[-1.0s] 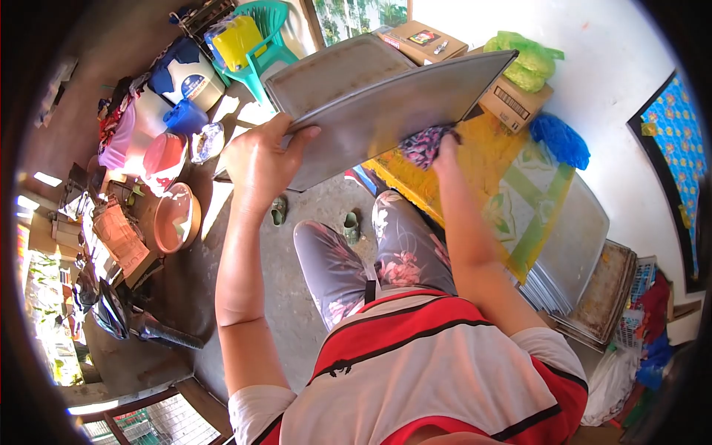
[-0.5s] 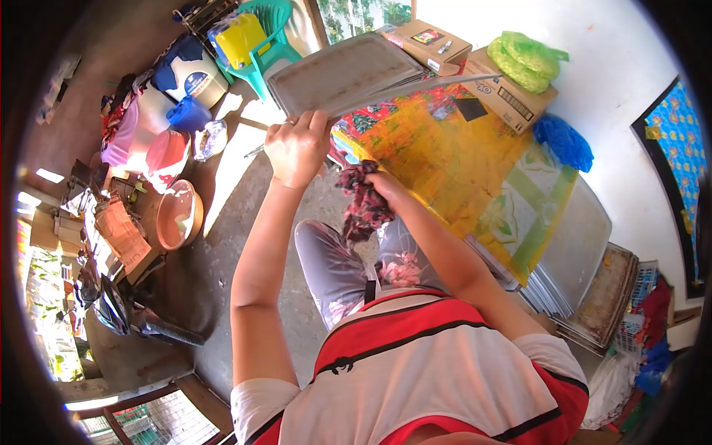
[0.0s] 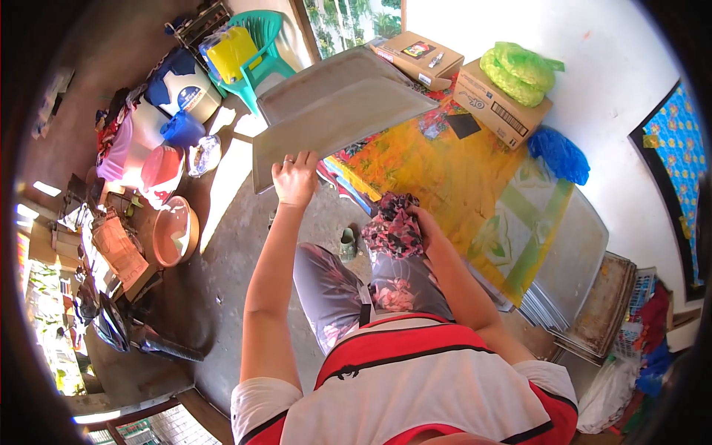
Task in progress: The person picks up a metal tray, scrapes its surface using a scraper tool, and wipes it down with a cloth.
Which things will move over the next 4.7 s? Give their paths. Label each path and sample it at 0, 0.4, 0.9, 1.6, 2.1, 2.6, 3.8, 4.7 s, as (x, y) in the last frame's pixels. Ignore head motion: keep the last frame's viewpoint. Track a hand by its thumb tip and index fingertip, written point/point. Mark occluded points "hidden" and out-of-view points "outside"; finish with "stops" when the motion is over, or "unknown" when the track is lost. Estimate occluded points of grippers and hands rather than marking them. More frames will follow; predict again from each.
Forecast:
gray metal baking tray: (337, 121) (339, 95) (332, 98) stops
pink and black floral cloth: (393, 226) (393, 226) (391, 219) (385, 182) (372, 84) (288, 77) (288, 199) (298, 175)
left hand: (307, 165)/(309, 161) (326, 135)/(321, 124) (319, 144)/(296, 129) (329, 135)/(320, 121) (329, 135)/(317, 121) (329, 136)/(318, 123) (280, 194)/(289, 182) (303, 200)/(304, 197)
right hand: (404, 210)/(395, 214) (400, 212)/(393, 215) (398, 204)/(390, 207) (391, 165)/(384, 162) (358, 86)/(375, 70) (286, 95)/(283, 84) (298, 193)/(296, 186) (273, 140)/(270, 136)

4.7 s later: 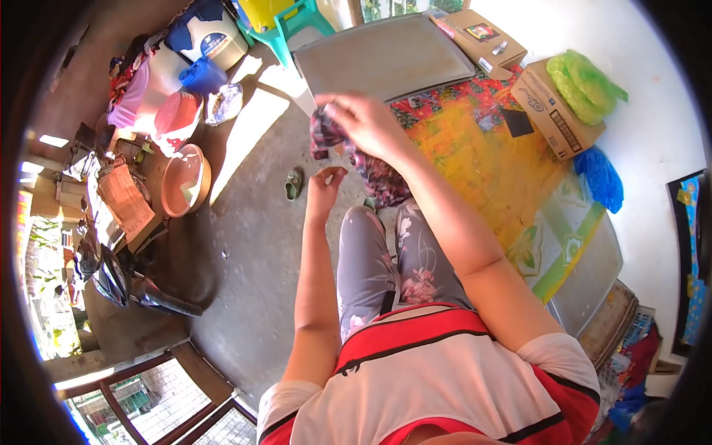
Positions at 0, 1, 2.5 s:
pink and black floral cloth: (354, 154) (345, 153) (306, 158)
left hand: (342, 174)/(343, 170) (325, 155)/(334, 144) (307, 156)/(326, 140)
right hand: (329, 107)/(323, 101) (347, 143)/(347, 118) (317, 167)/(316, 147)

